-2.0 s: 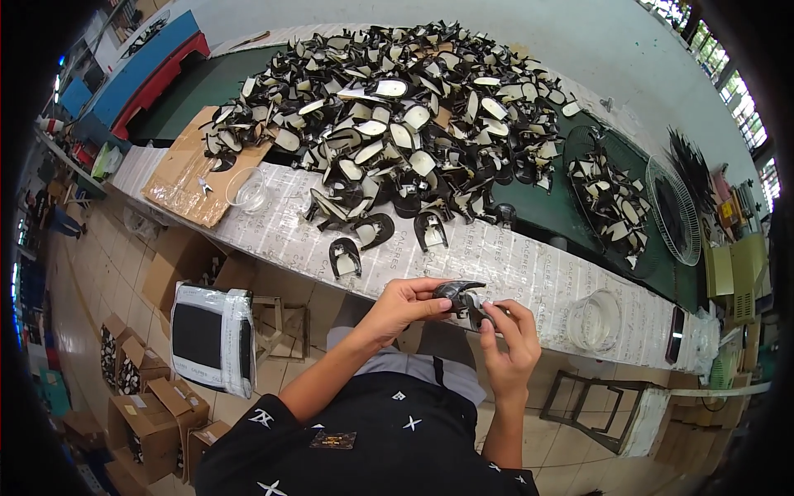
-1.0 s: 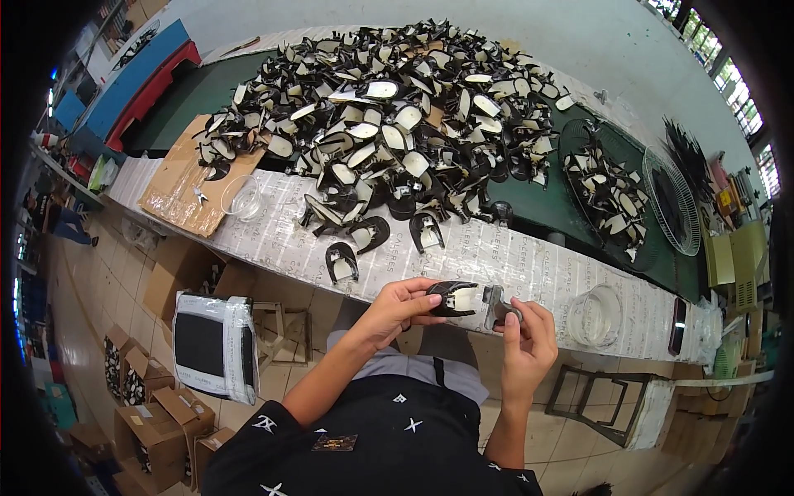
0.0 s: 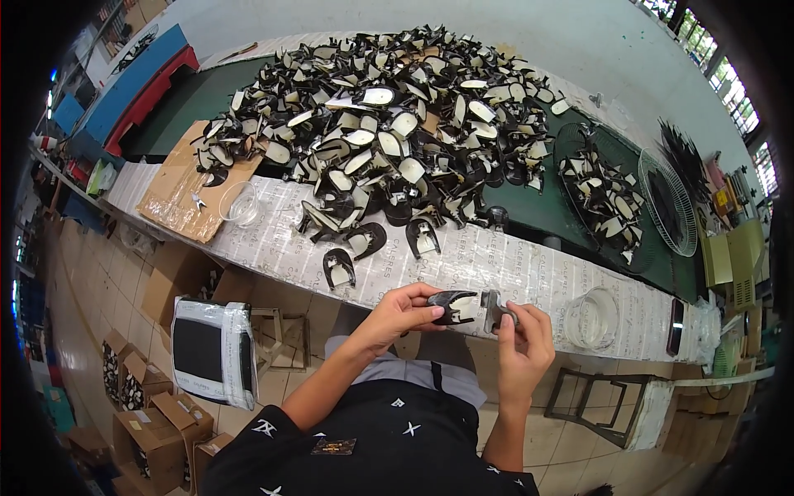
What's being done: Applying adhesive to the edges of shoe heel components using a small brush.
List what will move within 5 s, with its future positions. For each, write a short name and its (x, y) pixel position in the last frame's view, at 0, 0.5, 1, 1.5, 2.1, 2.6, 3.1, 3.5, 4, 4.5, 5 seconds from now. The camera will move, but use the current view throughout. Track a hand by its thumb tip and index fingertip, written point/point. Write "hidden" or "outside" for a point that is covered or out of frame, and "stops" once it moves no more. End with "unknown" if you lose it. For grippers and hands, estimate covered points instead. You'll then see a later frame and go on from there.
small grey applicator brush: (495, 311) (469, 318) (486, 315) (474, 318) (504, 275) (495, 292) (519, 267) (518, 281) (498, 315) (475, 336) (460, 330)
black and cream shoe heel piece: (453, 306) (449, 302) (451, 301) (450, 299) (478, 260) hidden hidden hidden hidden hidden hidden
black and cream shoe heel piece: (339, 268) (339, 268) (339, 268) (339, 268) (339, 268) (339, 268) (339, 265) (350, 268) (416, 303) (453, 312) (454, 314)
left hand: (439, 310)/(445, 300) (437, 301)/(445, 295) (436, 297)/(444, 293) (437, 293)/(444, 292) (453, 260)/(466, 247) (554, 183)/(551, 143) (341, 273)/(329, 249) (354, 273)/(347, 261) (401, 298)/(405, 286) (435, 312)/(445, 306) (440, 319)/(448, 310)
right hand: (505, 319)/(510, 305) (482, 324)/(485, 308) (494, 323)/(499, 309) (484, 326)/(489, 310) (520, 284)/(519, 275) (513, 292)/(511, 285) (529, 277)/(533, 263) (534, 280)/(531, 268) (516, 318)/(510, 305) (478, 345)/(488, 329) (472, 339)/(474, 328)

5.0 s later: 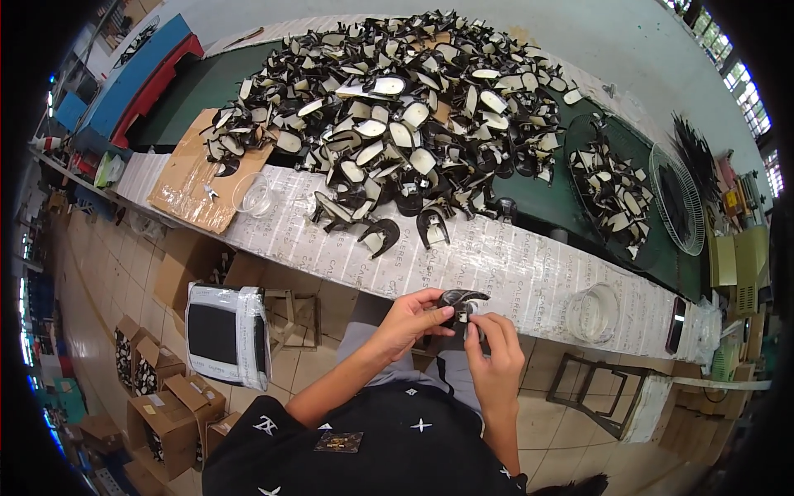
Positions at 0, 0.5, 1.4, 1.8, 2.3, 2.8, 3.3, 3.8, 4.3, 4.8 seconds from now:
small grey applicator brush: (464, 321) (481, 333) (494, 313) (491, 324) (480, 321) (514, 320) (505, 322) (483, 321) (510, 313) (496, 319)
right hand: (475, 330)/(477, 320) (490, 335)/(491, 327) (497, 322)/(500, 312) (495, 327)/(502, 316) (484, 326)/(490, 314) (524, 325)/(529, 314) (517, 323)/(520, 310) (494, 325)/(498, 311) (517, 319)/(522, 307) (509, 324)/(512, 309)

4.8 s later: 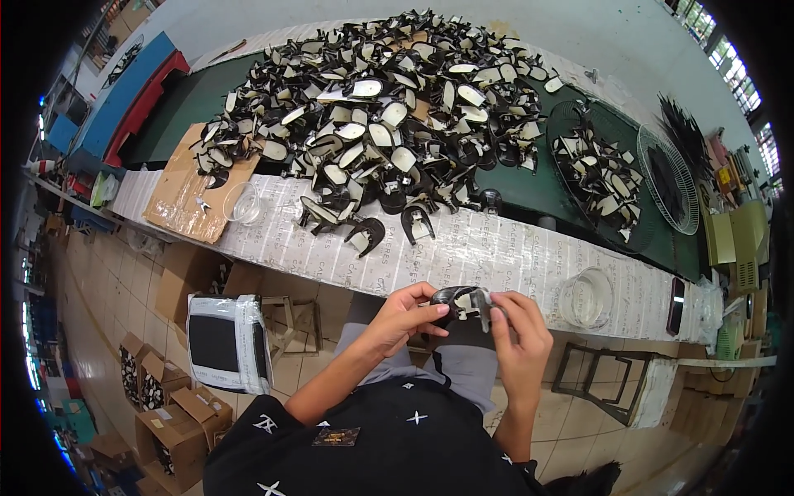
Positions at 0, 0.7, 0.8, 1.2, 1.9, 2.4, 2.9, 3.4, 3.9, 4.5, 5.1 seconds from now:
small grey applicator brush: (484, 308) (508, 301) (516, 300) (531, 338) (529, 396) (543, 344) (550, 310) (505, 265) (499, 266) (487, 260) (484, 255)
black and cream shoe heel piece: (455, 303) (454, 301) (455, 305) (470, 380) (466, 402) (478, 391) (500, 357) (534, 305) hidden hidden hidden
left hand: (442, 306)/(443, 304) (442, 307)/(441, 302) (442, 310)/(441, 305) (442, 368)/(469, 356) (447, 378)/(475, 385) (463, 365)/(490, 373) (481, 333)/(505, 343) (524, 295)/(526, 295) (526, 137)/(520, 104) (414, 142)/(418, 131) (378, 115)/(374, 105)
right hand: (497, 311)/(500, 296) (519, 305)/(522, 292) (532, 302)/(532, 290) (557, 315)/(537, 309) (523, 417)/(497, 411) (527, 419)/(506, 418) (575, 287)/(557, 273) (521, 270)/(515, 259) (508, 268)/(506, 257) (497, 258)/(495, 248) (493, 256)/(492, 245)

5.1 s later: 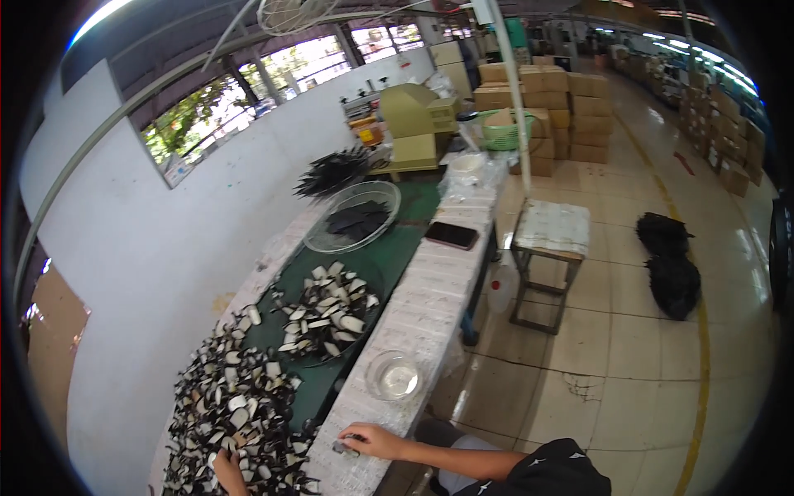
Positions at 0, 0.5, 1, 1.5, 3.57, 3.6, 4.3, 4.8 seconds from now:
small grey applicator brush: (346, 446) (353, 427) (358, 429) (357, 480) (362, 474) stops
black and cream shoe heel piece: (227, 446) (395, 471) (386, 471) stops
left hand: (238, 457)/(230, 455) (358, 477)/(374, 464) (354, 489)/(366, 478) (355, 487)/(357, 476) (354, 489)/(360, 479) stops
right hand: (348, 441)/(342, 437) (361, 419)/(353, 416) (366, 420)/(357, 416) (367, 479)/(352, 471) (368, 469)/(356, 462) (368, 471)/(355, 463) (370, 468)/(358, 461) (371, 475)/(358, 467)

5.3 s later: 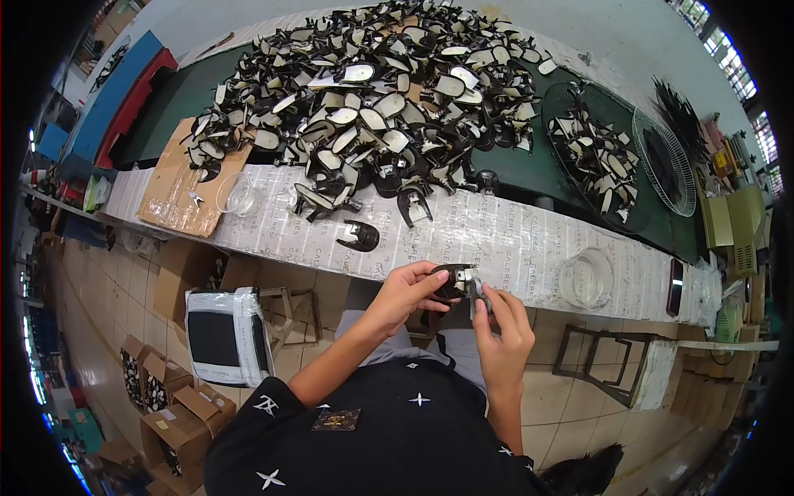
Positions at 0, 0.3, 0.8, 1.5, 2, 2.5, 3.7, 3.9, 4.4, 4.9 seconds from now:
small grey applicator brush: (476, 296) (493, 292) (511, 250) (502, 240) (499, 243) (498, 247) (537, 249) (542, 249) (518, 231) (530, 231)
black and cream shoe heel piece: (455, 280) (453, 279) (478, 312) (521, 286) (592, 128) stops
black and cream shoe heel piece: hidden hidden hidden hidden hidden hidden (402, 87) (409, 147) hidden hidden
left hand: (442, 272)/(450, 278) (439, 271)/(448, 276) (458, 303)/(472, 302) (538, 287)/(546, 271) (515, 116)/(510, 94) (432, 133)/(427, 127) (402, 86)/(401, 92) (398, 123)/(411, 133) (441, 444)/(451, 440) outside
right hand: (482, 305)/(488, 287) (499, 301)/(506, 285) (527, 254)/(524, 241) (518, 249)/(515, 238) (514, 244)/(509, 232) (511, 249)/(506, 236) (549, 252)/(532, 239) (554, 252)/(538, 239) (534, 237)/(519, 223) (547, 243)/(533, 227)

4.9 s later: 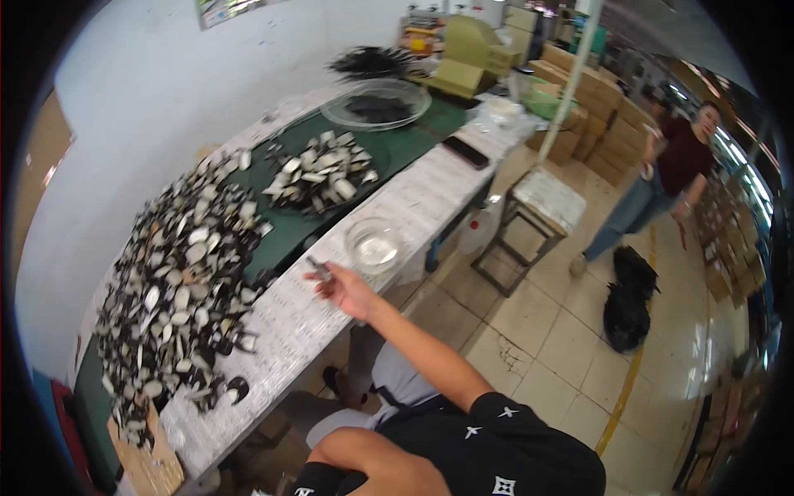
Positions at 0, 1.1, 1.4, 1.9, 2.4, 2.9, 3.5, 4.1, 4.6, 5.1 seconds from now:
small grey applicator brush: (320, 269) (331, 322) (321, 339) (330, 337) (340, 335) (348, 336) (328, 337) (336, 319) (340, 324) (326, 337)
black and cream shoe heel piece: hidden (307, 349) (317, 344) (319, 336) (324, 334) (323, 335) (319, 340) (327, 340) (321, 340) (321, 343)
left hand: outside (297, 357)/(309, 344) (311, 350)/(320, 342) (313, 343)/(323, 333) (318, 342)/(328, 332) (316, 343)/(325, 331) (314, 346)/(322, 336) (323, 347)/(330, 339) (310, 347)/(322, 337) (316, 347)/(322, 339)
right hand: (337, 262)/(320, 264) (340, 314)/(329, 303) (337, 345)/(322, 331) (342, 336)/(332, 324) (350, 327)/(339, 319) (357, 326)/(346, 319) (340, 337)/(327, 324) (347, 324)/(336, 310) (350, 321)/(343, 308) (336, 334)/(324, 323)

